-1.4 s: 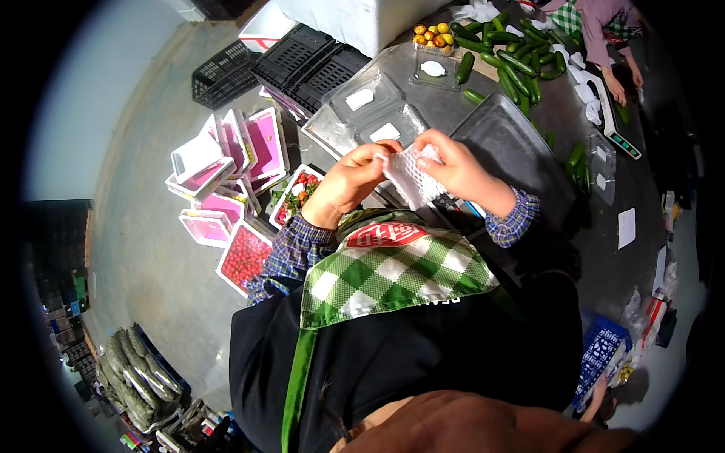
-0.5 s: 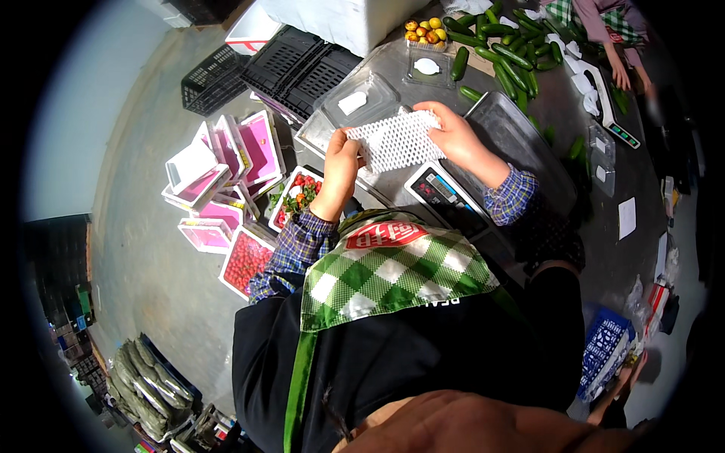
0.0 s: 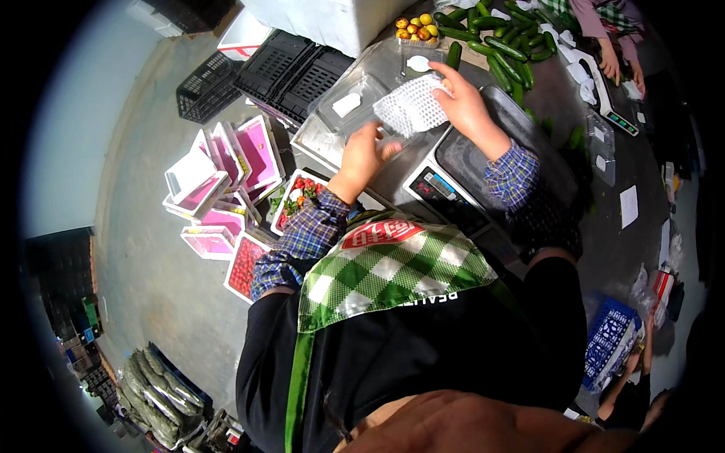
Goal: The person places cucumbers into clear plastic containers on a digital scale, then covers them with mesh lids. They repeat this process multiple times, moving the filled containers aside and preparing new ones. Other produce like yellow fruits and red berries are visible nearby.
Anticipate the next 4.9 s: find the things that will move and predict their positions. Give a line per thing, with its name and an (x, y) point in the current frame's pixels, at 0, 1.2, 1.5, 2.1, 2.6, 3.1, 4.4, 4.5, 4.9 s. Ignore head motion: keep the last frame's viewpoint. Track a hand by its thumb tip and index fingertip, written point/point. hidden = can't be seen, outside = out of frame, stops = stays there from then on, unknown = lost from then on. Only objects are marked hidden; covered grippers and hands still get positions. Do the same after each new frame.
white foam net: (411, 106) (390, 162) (485, 159) (467, 148) (465, 165) (450, 163) (378, 155) stops
clear plastic clamshell container: (365, 120) (294, 71) (379, 54) (478, 131) (476, 137) (455, 130) (371, 117) stops
left hand: (390, 147)/(382, 130) (270, 83)/(283, 85) (345, 79)/(350, 81) (458, 189)/(456, 177) (433, 184)/(451, 173) (404, 179)/(415, 177) (358, 184)/(367, 177) (359, 185)/(368, 178) (364, 181)/(370, 172)
right hand: (436, 92)/(430, 68) (388, 158)/(378, 157) (497, 145)/(488, 124) (483, 149)/(486, 117) (485, 169)/(486, 131) (477, 149)/(487, 113) (455, 45)/(454, 20) (456, 48)/(454, 24) (457, 58)/(460, 35)

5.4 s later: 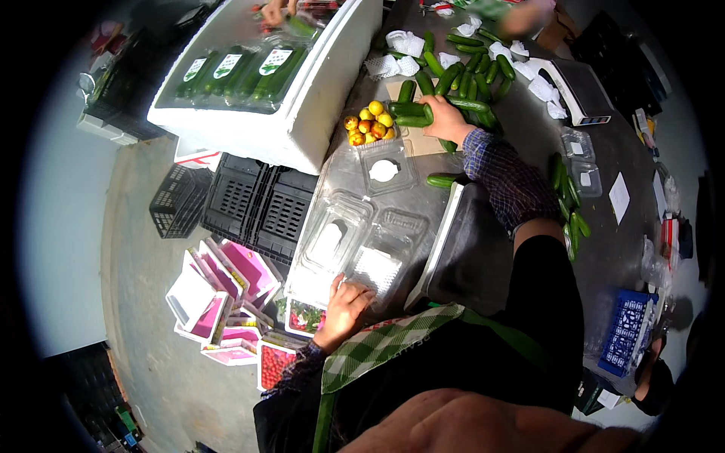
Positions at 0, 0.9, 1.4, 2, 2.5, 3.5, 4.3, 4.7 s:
white foam net: (377, 267) (373, 261) (366, 256) (279, 318) (289, 322) (480, 275) (467, 272) hidden
clear plastic clamshell container: (358, 245) (359, 247) (353, 249) (278, 311) (290, 317) (483, 240) (489, 245) (494, 248)
bunch of three cucumbers: (412, 114) (480, 234) (475, 228) (479, 222) (473, 222) (499, 245) (475, 262) (465, 256)
left hand: (369, 301)/(372, 294) (364, 291)/(373, 284) (359, 287)/(365, 278) (288, 335)/(290, 332) (297, 341)/(299, 338) (444, 282)/(460, 278) (439, 286)/(456, 282) (435, 269)/(446, 258)
right hand: (427, 128)/(420, 102) (506, 257)/(504, 223) (466, 216)/(463, 200) (571, 210)/(569, 198) (492, 249)/(481, 210) (510, 276)/(518, 239) (494, 291)/(477, 254) (476, 288)/(470, 250)

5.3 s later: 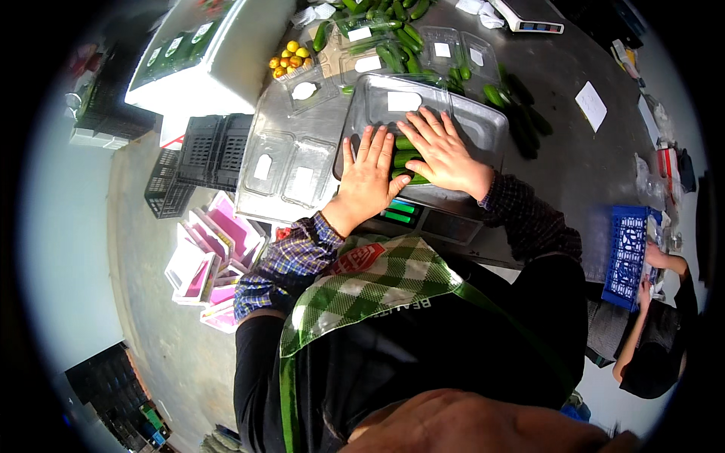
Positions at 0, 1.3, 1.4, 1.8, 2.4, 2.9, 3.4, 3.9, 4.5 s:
clear plastic clamshell container: (403, 131) (409, 145) (404, 133) (288, 118) outside (229, 10) (224, 6) stops
bunch of three cucumbers: (406, 159) (407, 144) (403, 131) (292, 117) outside (229, 12) (223, 3) (223, 3) hidden
bunch of three cucumbers: hidden hidden hidden hidden hidden hidden (425, 59) (456, 92) (448, 80)
left hand: (408, 178)/(389, 136) (364, 169)/(365, 156) (348, 161)/(345, 140) (292, 143)/(308, 122) outside (223, 8)/(233, 0) outside (288, 201)/(291, 195) (321, 202)/(321, 191)
right hand: (409, 162)/(403, 124) (461, 177)/(460, 166) (457, 167)/(462, 160) (345, 168)/(346, 153) (397, 179)/(399, 167) (409, 181)/(406, 178) (407, 127)/(408, 120) (465, 90)/(467, 84) (454, 90)/(459, 66)

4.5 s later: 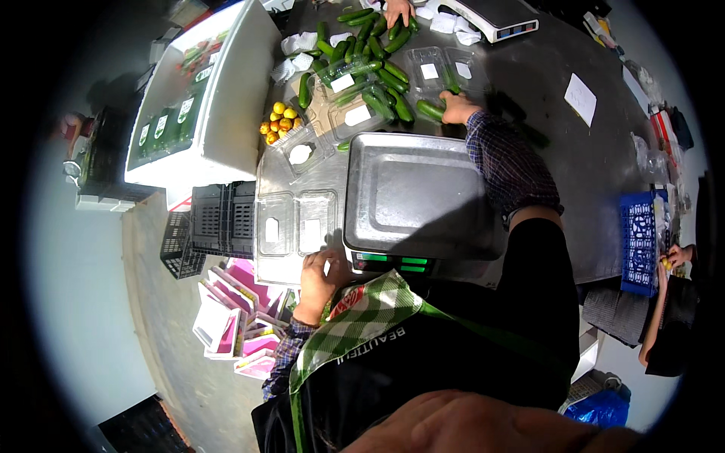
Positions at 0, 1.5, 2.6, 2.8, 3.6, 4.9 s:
bunch of three cucumbers: (436, 111) (464, 80) (421, 203) (424, 215) (406, 203) (406, 203)
left hand: (335, 264)/(333, 253) (340, 255)/(338, 249) (334, 266)/(332, 257) (333, 268)/(330, 257) (318, 285)/(310, 277) (289, 280)/(287, 275)
right hand: (444, 121)/(444, 94) (466, 82)/(450, 85) (450, 220)/(434, 194) (457, 240)/(439, 218) (502, 158)/(501, 139) (301, 79)/(298, 77)

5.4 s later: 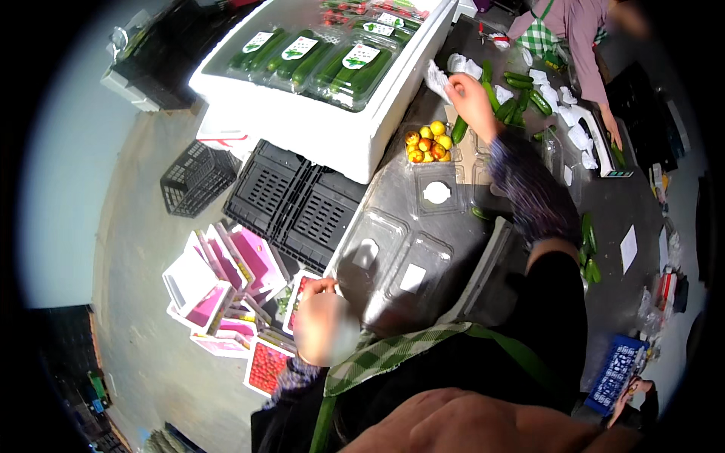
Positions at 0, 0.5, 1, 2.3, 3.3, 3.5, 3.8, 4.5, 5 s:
bunch of three cucumbers: (534, 331) (534, 331) (534, 331) (534, 331) (534, 331) (534, 331) (537, 322) (540, 313) (425, 263)
white foam net: (437, 80) (466, 398) (452, 448) (428, 296) (489, 336) stops
left hand: (331, 289)/(332, 283) (445, 299)/(443, 285) (430, 379)/(427, 369) (396, 281)/(391, 279) (412, 295)/(421, 280) (426, 301)/(435, 286) (519, 288)/(525, 267) (516, 311)/(534, 278) (417, 269)/(392, 235)
right hand: (448, 87)/(450, 84) (469, 307)/(467, 301) (441, 379)/(436, 368) (420, 227)/(415, 224) (524, 336)/(542, 287) (525, 329)/(548, 293) (522, 325)/(548, 293) (532, 304)/(536, 288) (551, 297)/(549, 289)

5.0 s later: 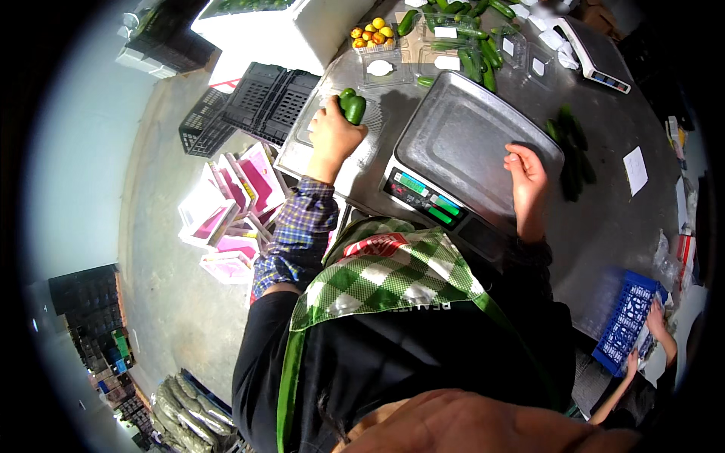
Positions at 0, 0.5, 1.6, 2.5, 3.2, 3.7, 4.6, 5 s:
bunch of three cucumbers: (351, 108) (361, 126) (350, 143) (306, 72) outside outside hidden hidden
clear plastic clamshell container: (335, 122) (335, 122) (354, 143) (311, 76) outside outside hidden hidden
clear plastic clamshell container: (449, 48) (449, 48) (449, 48) (449, 48) (449, 48) (449, 48) (413, 42) (345, 133)
left hand: (359, 128)/(332, 98) (377, 143)/(353, 118) (335, 179)/(329, 171) (275, 92)/(268, 70) outside outside (384, 65)/(383, 61) (337, 189)/(334, 184)
right hand: (513, 156)/(509, 148) (495, 156)/(491, 147) (390, 140)/(400, 137) (355, 100)/(352, 83) (471, 146)/(468, 143) (454, 147)/(452, 141) (573, 158)/(570, 152) (562, 78)/(561, 75)

